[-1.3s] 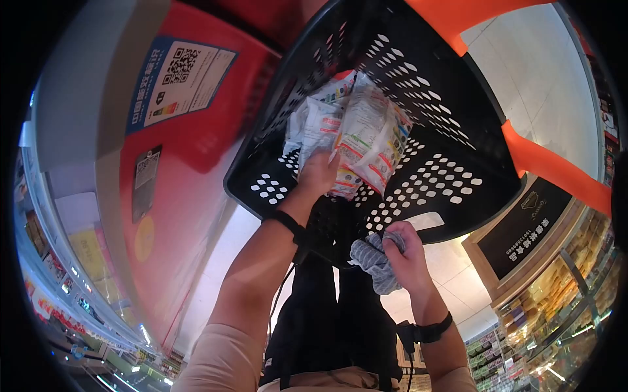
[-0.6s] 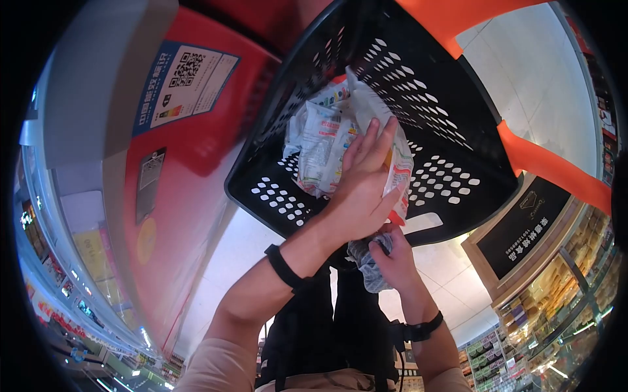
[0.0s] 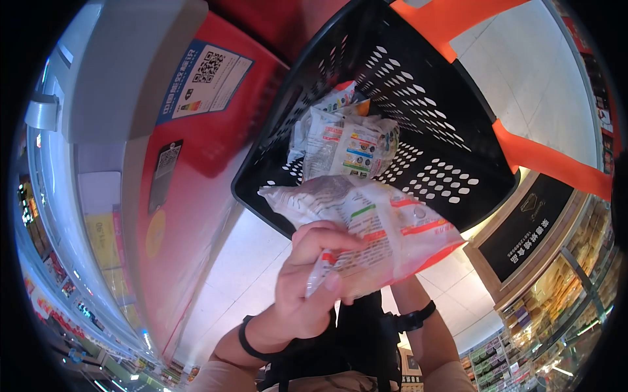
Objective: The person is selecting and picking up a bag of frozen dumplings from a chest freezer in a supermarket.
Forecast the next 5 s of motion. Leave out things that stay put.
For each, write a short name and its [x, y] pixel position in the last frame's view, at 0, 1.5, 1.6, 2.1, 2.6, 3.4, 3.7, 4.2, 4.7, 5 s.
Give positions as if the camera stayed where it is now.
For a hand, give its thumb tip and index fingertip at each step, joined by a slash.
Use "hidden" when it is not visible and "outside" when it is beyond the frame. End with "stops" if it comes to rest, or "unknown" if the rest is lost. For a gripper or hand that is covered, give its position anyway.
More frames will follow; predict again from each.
orange and red bag of frozen dumplings: [371, 233] [355, 243] [357, 241] [353, 258] outside outside [87, 376] hidden hidden hidden
left hand: [341, 279]/[356, 286] [277, 248]/[303, 193] [279, 272]/[325, 205] [306, 309]/[330, 246] outside/[267, 365] outside outside/[92, 368] unknown
right hand: [367, 222]/[380, 195] [412, 264]/[408, 225] [415, 258]/[406, 218] [413, 268]/[403, 228] outside/[381, 359] outside outside/[139, 387] unknown

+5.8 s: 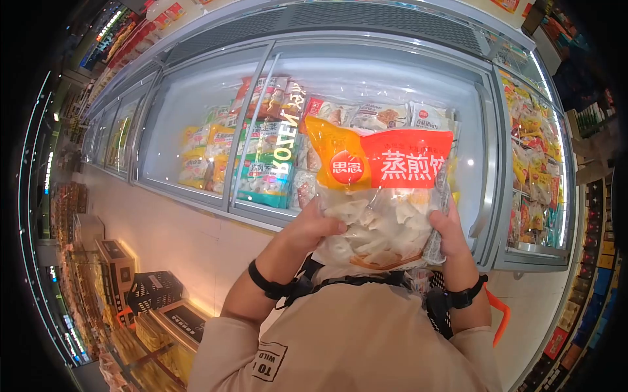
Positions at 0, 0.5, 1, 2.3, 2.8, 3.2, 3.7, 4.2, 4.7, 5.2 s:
orange and red bag of frozen dumplings: [378, 198] [366, 194] [357, 177] [335, 168] [333, 173] [325, 178] [328, 179] [337, 169] [322, 158] [320, 164]
grey striped cloth: [439, 220] [428, 219] [436, 174] [389, 247] [411, 216] [391, 209] [389, 247] [409, 236] [410, 222] [350, 176]
left hand: [342, 227]/[357, 188] [320, 184]/[346, 179] [309, 154]/[339, 147] [287, 143]/[319, 136] [282, 153]/[308, 144] [271, 161]/[296, 146] [267, 160]/[293, 145] [269, 150]/[292, 136] [258, 150]/[276, 134] [275, 151]/[297, 136]
right hand: [430, 213]/[424, 177] [408, 210]/[417, 167] [435, 178]/[445, 151] [391, 253]/[389, 245] [420, 215]/[423, 187] [388, 200]/[387, 174] [387, 210]/[375, 198] [397, 189]/[376, 188] [407, 186]/[398, 180] [361, 201]/[336, 180]

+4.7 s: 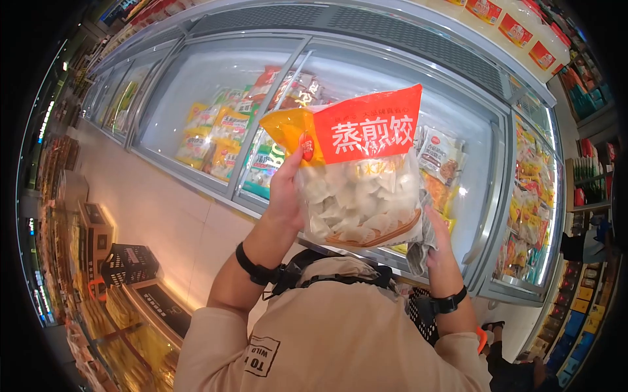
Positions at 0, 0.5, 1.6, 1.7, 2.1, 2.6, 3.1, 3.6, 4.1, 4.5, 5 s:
orange and red bag of frozen dumplings: [358, 169] [363, 176] [363, 181] [359, 179] [357, 167] [353, 163] [353, 150] [346, 146] [371, 170] [386, 159] [395, 179]
grey striped cloth: [422, 243] [398, 196] [418, 178] [416, 183] [405, 211] [398, 222] [386, 235] [391, 241] [386, 228] [386, 237] hidden
left hand: [301, 146]/[323, 134] [321, 152]/[343, 142] [317, 154]/[340, 146] [314, 151]/[336, 142] [305, 142]/[328, 129] [314, 138]/[337, 128] [307, 134]/[329, 118] [294, 130]/[319, 114] [347, 154]/[353, 144] [393, 194]/[401, 159] [390, 217]/[419, 187]
right hand: [426, 210]/[417, 201] [401, 221]/[388, 199] [410, 199]/[426, 163] [411, 201]/[425, 166] [409, 213]/[416, 187] [398, 207]/[393, 194] [387, 209]/[374, 201] [392, 220]/[375, 211] [392, 199]/[393, 176] [375, 220]/[393, 166] [420, 189]/[414, 174]

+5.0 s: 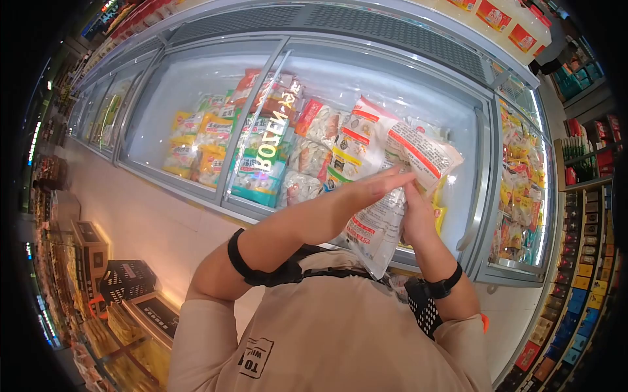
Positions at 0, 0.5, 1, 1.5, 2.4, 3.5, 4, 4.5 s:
orange and red bag of frozen dumplings: [381, 171] [390, 195] [382, 194] [368, 180] [359, 180] [361, 171] [359, 172] [355, 167]
grey striped cloth: hidden hidden hidden hidden [427, 205] [382, 204] [420, 179] [410, 222]
left hand: [378, 210]/[405, 178] [334, 162]/[358, 153] [349, 157]/[364, 151] [336, 140]/[353, 135] [335, 144]/[350, 135] [326, 126]/[358, 129] [320, 131]/[350, 131] [308, 126]/[340, 122]
right hand: [407, 180]/[400, 165] [440, 182]/[416, 166] [424, 186]/[414, 166] [420, 208]/[410, 184] [435, 203]/[437, 185] [379, 233]/[376, 227] [409, 210]/[420, 178] [414, 212]/[418, 191]

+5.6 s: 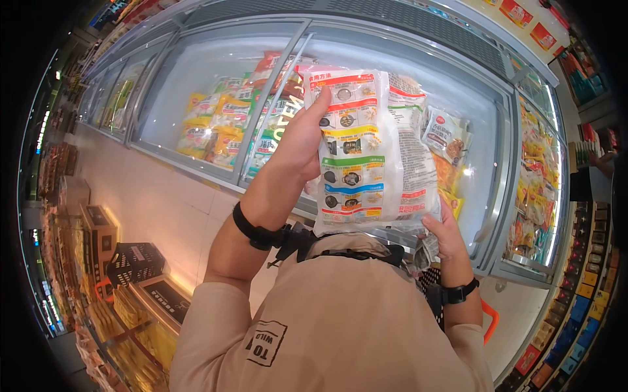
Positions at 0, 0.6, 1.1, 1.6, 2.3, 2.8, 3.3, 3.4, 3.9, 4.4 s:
orange and red bag of frozen dumplings: [373, 152] [375, 150] [379, 148] [380, 146] [383, 147] [386, 146] [385, 146] [384, 146] [372, 143] [386, 142]
grey striped cloth: [426, 251] [429, 249] [429, 248] [426, 248] [427, 249] [427, 246] [427, 235] [430, 229] [431, 220] [406, 197]
left hand: [326, 90]/[351, 92] [335, 88]/[354, 88] [340, 87]/[357, 85] [340, 85]/[357, 84] [344, 85]/[362, 86] unknown
right hand: [424, 217]/[425, 191] [427, 216]/[427, 189] [428, 216]/[428, 190] [429, 212]/[429, 190] [436, 211]/[432, 190] [436, 208]/[434, 190] [431, 204]/[432, 194] [443, 201]/[436, 200] [441, 218]/[435, 206] [385, 204]/[425, 160]

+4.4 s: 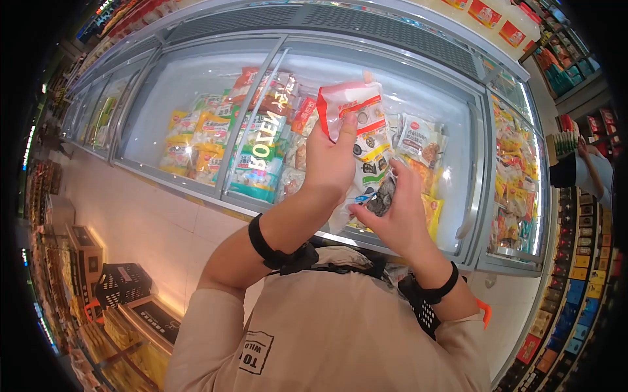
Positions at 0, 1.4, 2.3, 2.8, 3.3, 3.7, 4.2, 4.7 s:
orange and red bag of frozen dumplings: [359, 147] [388, 166] [391, 158] [394, 147] [390, 149] [391, 153] [394, 162] [392, 166]
grey striped cloth: [382, 197] [404, 268] [478, 182] [372, 179] [439, 143] [451, 185] [438, 214] [439, 230]
left hand: [351, 115]/[353, 111] [330, 127]/[332, 117] [355, 158]/[372, 131] [364, 157]/[381, 137] [358, 152]/[377, 124] [354, 158]/[374, 126] [361, 159]/[375, 127] [356, 163]/[373, 139]
right hand: [362, 206]/[397, 161] [426, 199]/[419, 165] [489, 188]/[502, 162] [362, 230]/[344, 216] [429, 177]/[427, 145] [454, 182]/[457, 154] [427, 190]/[427, 166] [446, 192]/[439, 176]

